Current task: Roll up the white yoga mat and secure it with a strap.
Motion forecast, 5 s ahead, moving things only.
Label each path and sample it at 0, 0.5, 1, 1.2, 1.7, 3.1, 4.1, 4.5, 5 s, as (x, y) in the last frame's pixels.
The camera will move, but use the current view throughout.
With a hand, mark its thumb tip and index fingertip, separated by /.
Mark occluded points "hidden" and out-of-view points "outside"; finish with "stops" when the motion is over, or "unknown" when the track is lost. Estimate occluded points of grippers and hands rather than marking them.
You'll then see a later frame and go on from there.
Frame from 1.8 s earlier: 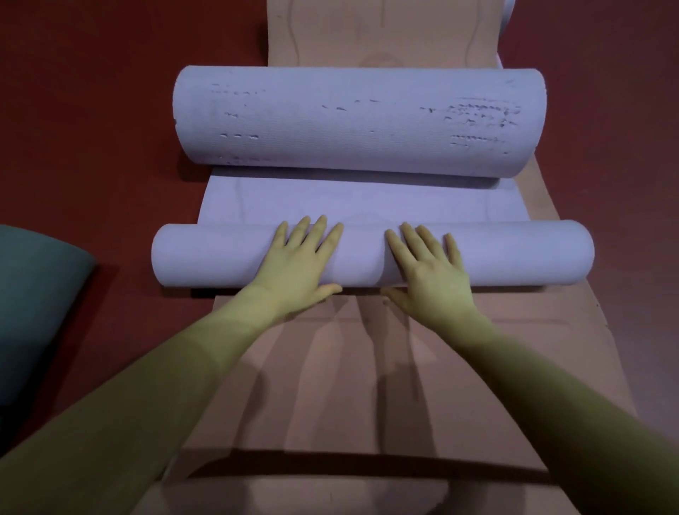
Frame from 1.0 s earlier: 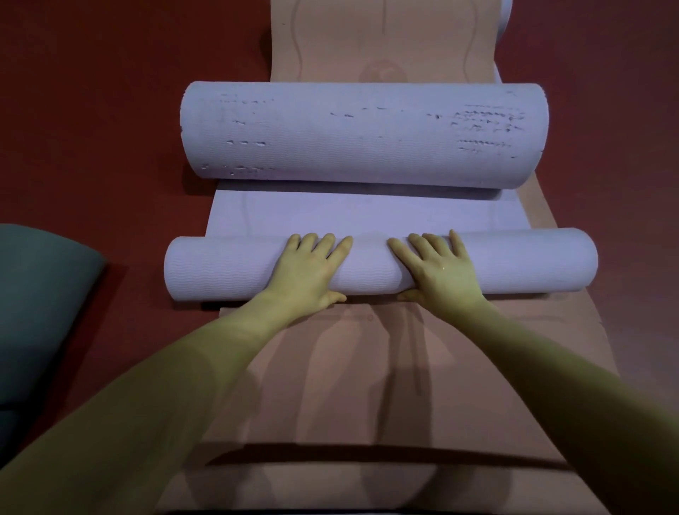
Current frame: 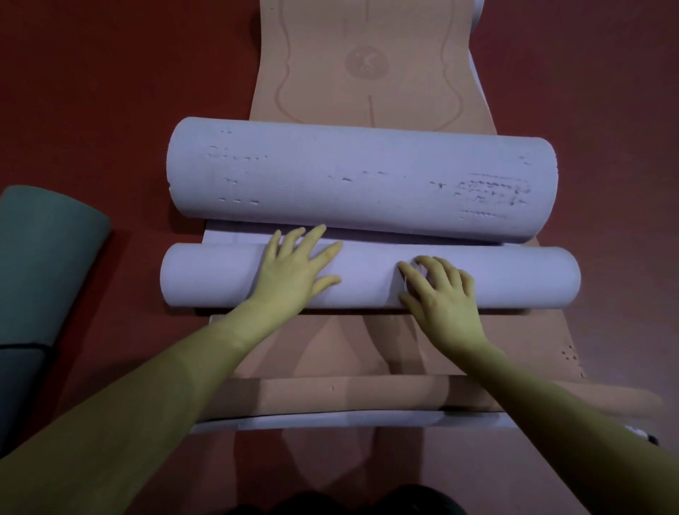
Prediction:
pale lavender-white yoga mat: (366, 253) (367, 231) (368, 226) (369, 232) (369, 280) (370, 219) (370, 189) (370, 210) (366, 283)
left hand: (335, 279)/(329, 254) (356, 267)/(345, 214) (338, 285)/(337, 216) (338, 292)/(339, 227) (342, 334)/(336, 277) (360, 242)/(347, 219) (351, 233)/(359, 167) (351, 257)/(359, 197) (350, 337)/(359, 268)
right hand: (406, 291)/(408, 263) (392, 274)/(399, 240) (392, 286)/(393, 221) (393, 289)/(396, 227) (386, 337)/(393, 278) (390, 191)/(407, 166) (392, 252)/(388, 180) (400, 270)/(394, 202) (400, 347)/(395, 271)

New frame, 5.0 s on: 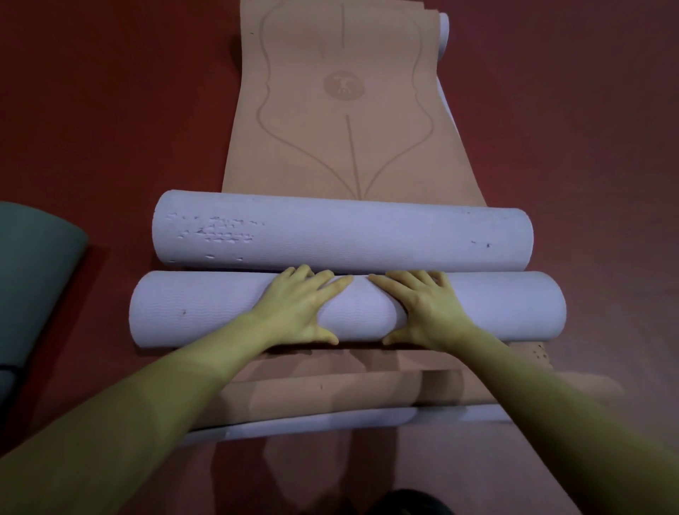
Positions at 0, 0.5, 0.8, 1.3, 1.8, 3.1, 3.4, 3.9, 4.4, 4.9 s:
pale lavender-white yoga mat: (350, 291) (349, 295) (352, 280) (358, 294) (354, 260) (356, 214) (356, 212) (358, 252) (364, 296) (365, 291)
left hand: (336, 343)/(343, 277) (349, 314)/(344, 267) (342, 291)/(322, 270) (344, 324)/(319, 304) (345, 242)/(331, 215) (351, 235)/(342, 190) (333, 254)/(344, 185) (326, 301)/(338, 232) (351, 319)/(341, 285) (358, 293)/(332, 276)
right hand: (384, 351)/(376, 278) (377, 285)/(383, 261) (379, 261)/(383, 235) (377, 273)/(385, 243) (383, 228)/(397, 205) (376, 276)/(380, 209) (380, 270)/(381, 206) (385, 304)/(389, 240) (384, 332)/(388, 287) (382, 260)/(394, 233)

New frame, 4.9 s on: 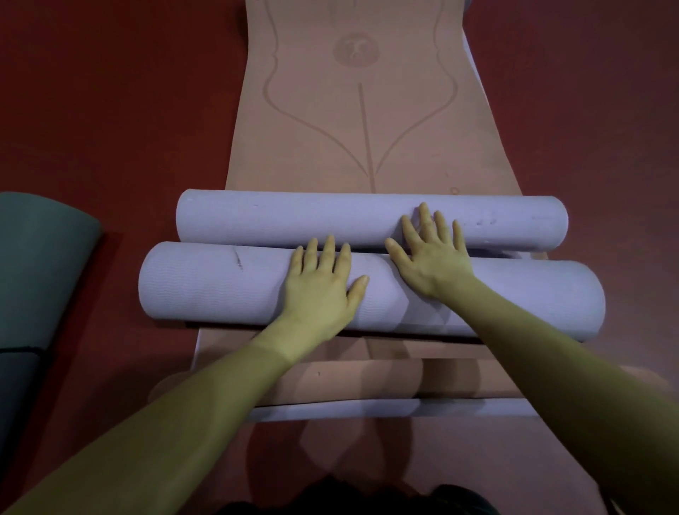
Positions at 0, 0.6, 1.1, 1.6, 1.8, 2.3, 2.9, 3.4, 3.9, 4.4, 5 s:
pale lavender-white yoga mat: (371, 276) (367, 242) (372, 219) (372, 203) (372, 196) (374, 202) (368, 286) (367, 247) (371, 223) (367, 254) (357, 291)
left hand: (361, 279)/(337, 260) (360, 198)/(345, 169) (367, 200)/(348, 173) (370, 219)/(362, 176) (353, 237)/(368, 152) (354, 236)/(369, 165) (352, 321)/(368, 242) (353, 239)/(342, 221) (352, 260)/(369, 177) (355, 286)/(371, 210) (362, 306)/(361, 239)
right hand: (390, 243)/(405, 213) (387, 224)/(411, 193) (393, 196)/(415, 172) (380, 236)/(409, 186) (391, 246)/(407, 175) (407, 250)/(411, 187) (406, 333)/(407, 260) (401, 262)/(408, 229) (400, 266)/(405, 184) (404, 303)/(409, 224) (397, 322)/(406, 256)

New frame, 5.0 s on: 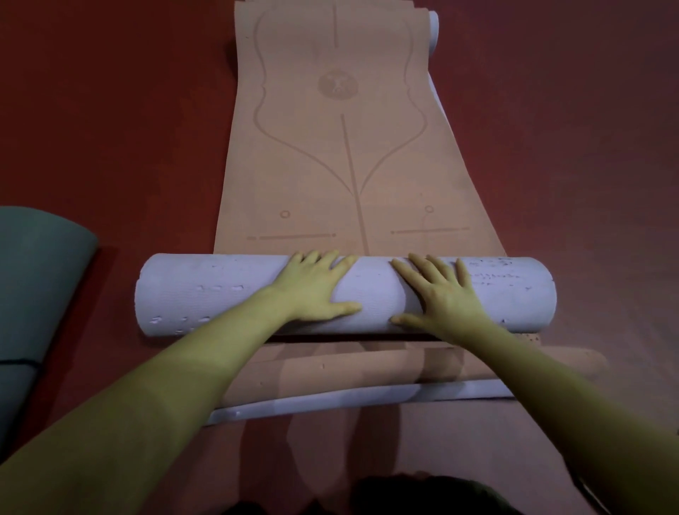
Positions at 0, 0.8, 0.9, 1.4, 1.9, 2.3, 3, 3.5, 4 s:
pale lavender-white yoga mat: (352, 294) (324, 303) (324, 302) (332, 296) (335, 296) (326, 273) (256, 191) (334, 101) (368, 202)
black elastic loop strap: hidden (622, 458) (622, 458) (622, 458) (655, 390) (657, 311) hidden hidden hidden
left hand: (358, 306)/(355, 248) (528, 293)/(509, 252) (546, 307)/(520, 256) (549, 295)/(526, 254) (526, 325)/(529, 255) (544, 276)/(549, 193) unknown
right hand: (390, 319)/(394, 263) (580, 306)/(579, 291) (606, 324)/(607, 314) (587, 407)/(585, 405) (618, 331)/(618, 332) (604, 286)/(591, 280) unknown

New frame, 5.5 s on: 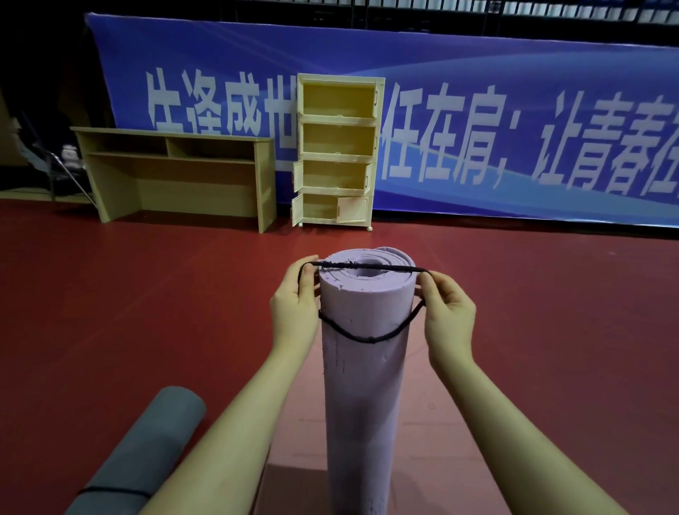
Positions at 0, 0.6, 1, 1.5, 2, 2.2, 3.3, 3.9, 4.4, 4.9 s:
pale lavender-white yoga mat: (363, 393) (363, 389) (361, 384) (383, 392) (383, 392) (383, 392) (383, 392) (401, 357) (390, 349) (239, 379)
black elastic loop strap: (367, 301) (366, 300) (364, 310) (375, 323) (382, 388) (375, 409) (381, 399) (389, 369) (377, 336) (271, 345)
left hand: (306, 265)/(320, 257) (293, 254)/(306, 261) (295, 265)/(308, 272) (308, 292)/(316, 294) (311, 350)/(321, 358) (313, 367)/(320, 376) (320, 375)/(347, 374) (403, 393)/(361, 341) (385, 375)/(358, 307) (281, 386)/(254, 315)
right hand: (423, 275)/(414, 275) (429, 260)/(423, 266) (423, 269)/(416, 273) (434, 304)/(428, 300) (443, 377)/(440, 377) (430, 398)/(427, 398) (447, 388)/(411, 379) (449, 369)/(416, 364) (398, 361)/(416, 319) (291, 365)/(300, 322)

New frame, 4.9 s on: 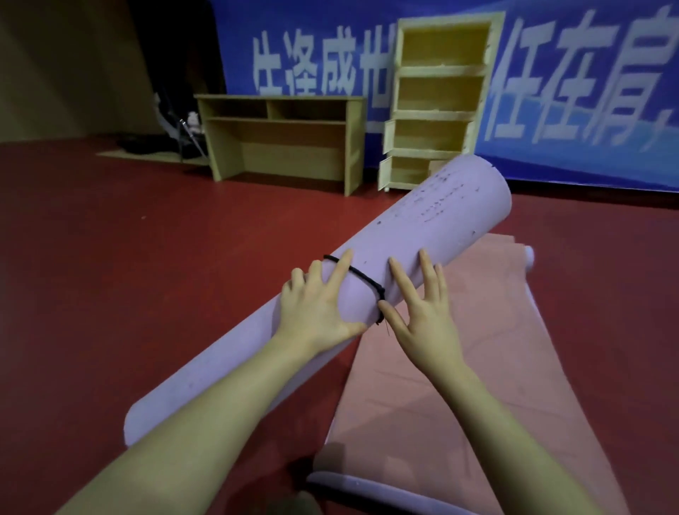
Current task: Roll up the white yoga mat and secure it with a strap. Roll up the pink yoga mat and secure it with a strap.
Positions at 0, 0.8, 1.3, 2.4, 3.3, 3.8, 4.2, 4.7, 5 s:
pale lavender-white yoga mat: (334, 289) (246, 410) (258, 411) (295, 411) stops
pink yoga mat with line markings: (467, 334) (467, 334) (467, 334) (467, 334) (455, 339) (456, 342) (454, 343) stops
black elastic loop strap: (361, 277) (276, 384) (285, 389) (289, 395) stops
left hand: (367, 321)/(346, 245) (286, 408)/(262, 370) (287, 397)/(273, 366) (440, 473)/(416, 456) (427, 487)/(423, 464) (429, 493)/(433, 458) (424, 496)/(425, 464) (426, 514)/(429, 493) (424, 509)/(428, 484)
right hand: (380, 300)/(394, 256) (292, 385)/(289, 368) (314, 387)/(312, 367) (485, 450)/(477, 434) (482, 466)/(486, 466) (487, 508)/(496, 486) (480, 507)/(483, 490) outside outside/(498, 513)

